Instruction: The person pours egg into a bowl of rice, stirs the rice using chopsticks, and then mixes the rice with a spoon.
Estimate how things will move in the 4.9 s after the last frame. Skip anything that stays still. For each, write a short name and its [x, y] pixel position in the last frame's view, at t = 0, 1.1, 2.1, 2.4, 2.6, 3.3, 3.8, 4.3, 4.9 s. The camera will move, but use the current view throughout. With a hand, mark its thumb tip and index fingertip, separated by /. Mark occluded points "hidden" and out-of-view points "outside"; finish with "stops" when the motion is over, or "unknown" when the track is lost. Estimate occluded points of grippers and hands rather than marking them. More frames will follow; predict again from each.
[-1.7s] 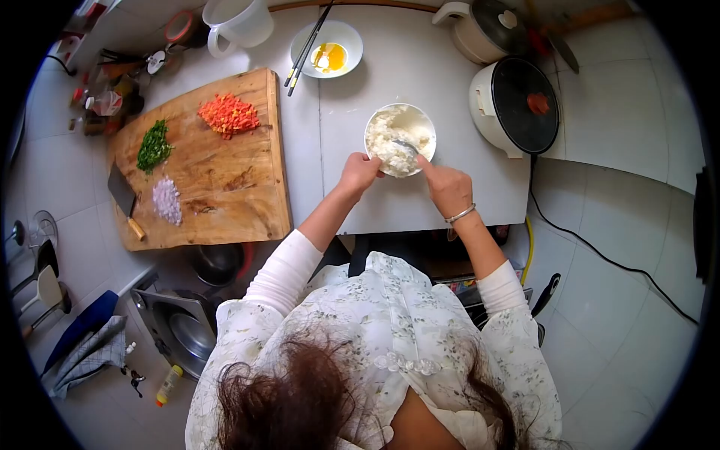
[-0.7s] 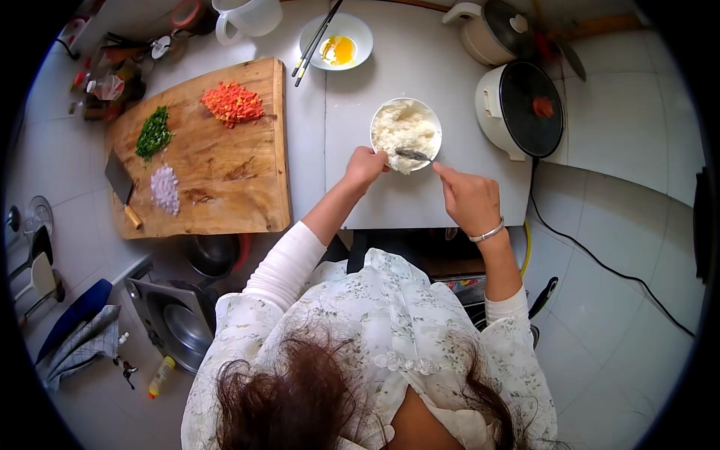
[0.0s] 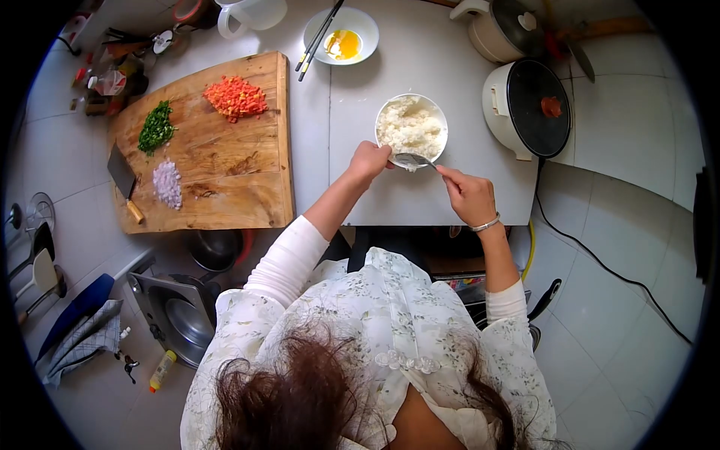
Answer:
metal spoon: [426, 163] [436, 128] [445, 128] [429, 138] [437, 139] [420, 145] [436, 128] stops
right hand: [448, 179]/[439, 169] [445, 144]/[444, 135] [459, 155]/[456, 139] [437, 153]/[436, 145] [449, 149]/[445, 142] [432, 157]/[430, 149] [446, 136]/[442, 129] [445, 137]/[442, 136] [444, 140]/[442, 136]

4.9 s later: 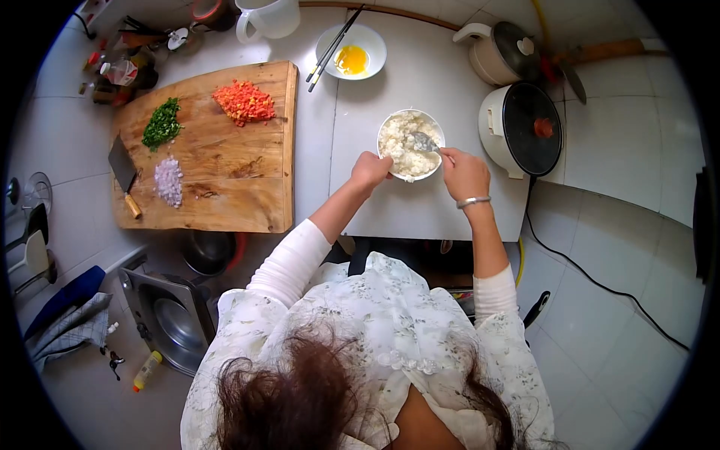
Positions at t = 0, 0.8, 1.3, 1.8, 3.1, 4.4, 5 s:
metal spoon: [435, 148] [421, 122] [403, 126] [434, 130] [429, 136] [429, 131] [448, 143]
left hand: [388, 161]/[386, 172] [379, 153]/[371, 154] stops
right hand: [442, 156]/[440, 152] [443, 135]/[432, 125] [422, 132]/[418, 131] [464, 144]/[448, 132] [453, 138]/[438, 136] [436, 135]/[435, 135] [461, 155]/[457, 148]

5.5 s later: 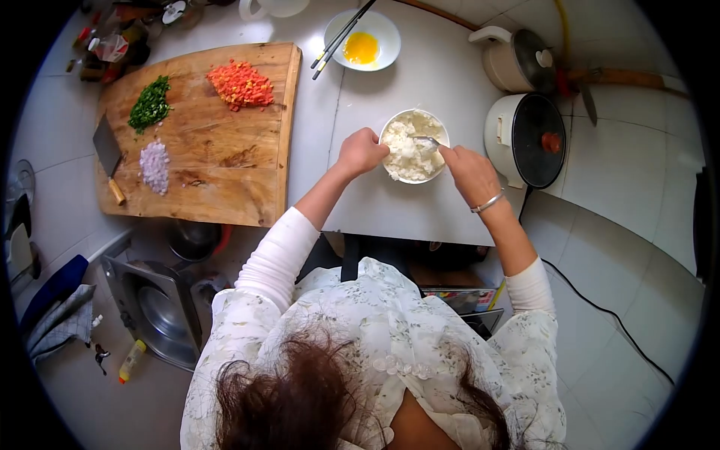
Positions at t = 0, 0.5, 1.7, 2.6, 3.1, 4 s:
metal spoon: [436, 144] [426, 114] [443, 150] [434, 145] [442, 140] [434, 129]
left hand: [382, 148]/[374, 148] [382, 148]/[374, 147] [385, 156]/[377, 157] [400, 174]/[399, 178] [386, 142]/[379, 152] [387, 144]/[380, 147]
right hand: [454, 162]/[443, 149] [453, 124]/[434, 115] [447, 158]/[445, 152] [438, 168]/[436, 153] [452, 168]/[446, 152] [445, 148]/[440, 138]

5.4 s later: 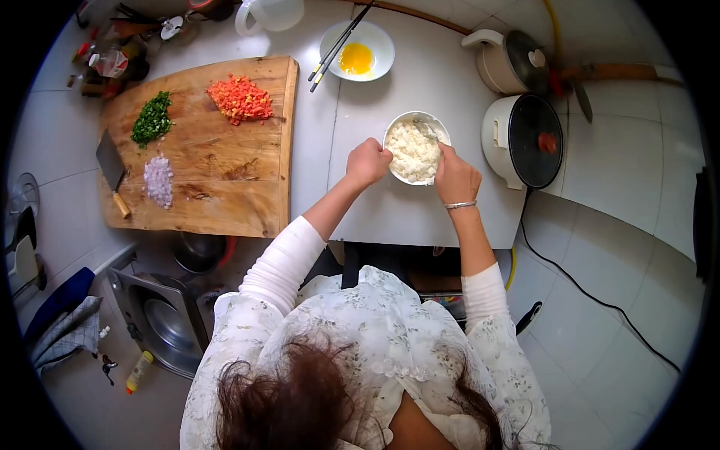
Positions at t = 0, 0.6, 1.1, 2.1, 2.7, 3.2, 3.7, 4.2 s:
metal spoon: [436, 141] [427, 145] [424, 137] [439, 137] [421, 146] [430, 136] [419, 139] [453, 141]
left hand: [385, 153]/[379, 156] [385, 151]/[378, 155] [387, 161]/[381, 162] [390, 162]/[386, 165] [390, 165]/[390, 173] [395, 167]/[397, 177] [405, 174]/[409, 176] [380, 148]/[374, 147]
right hand: [444, 157]/[441, 145] [441, 165]/[434, 153] [439, 162]/[430, 144] [444, 150]/[442, 142] [440, 163]/[430, 151] [443, 150]/[438, 142] [430, 162]/[426, 147] [460, 161]/[458, 149]

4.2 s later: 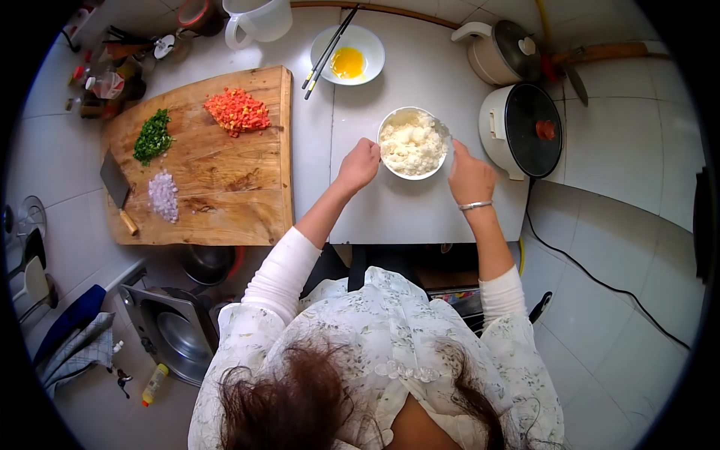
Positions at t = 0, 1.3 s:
metal spoon: [449, 136] [432, 135]
right hand: [457, 156]/[455, 144] [444, 154]/[439, 141]

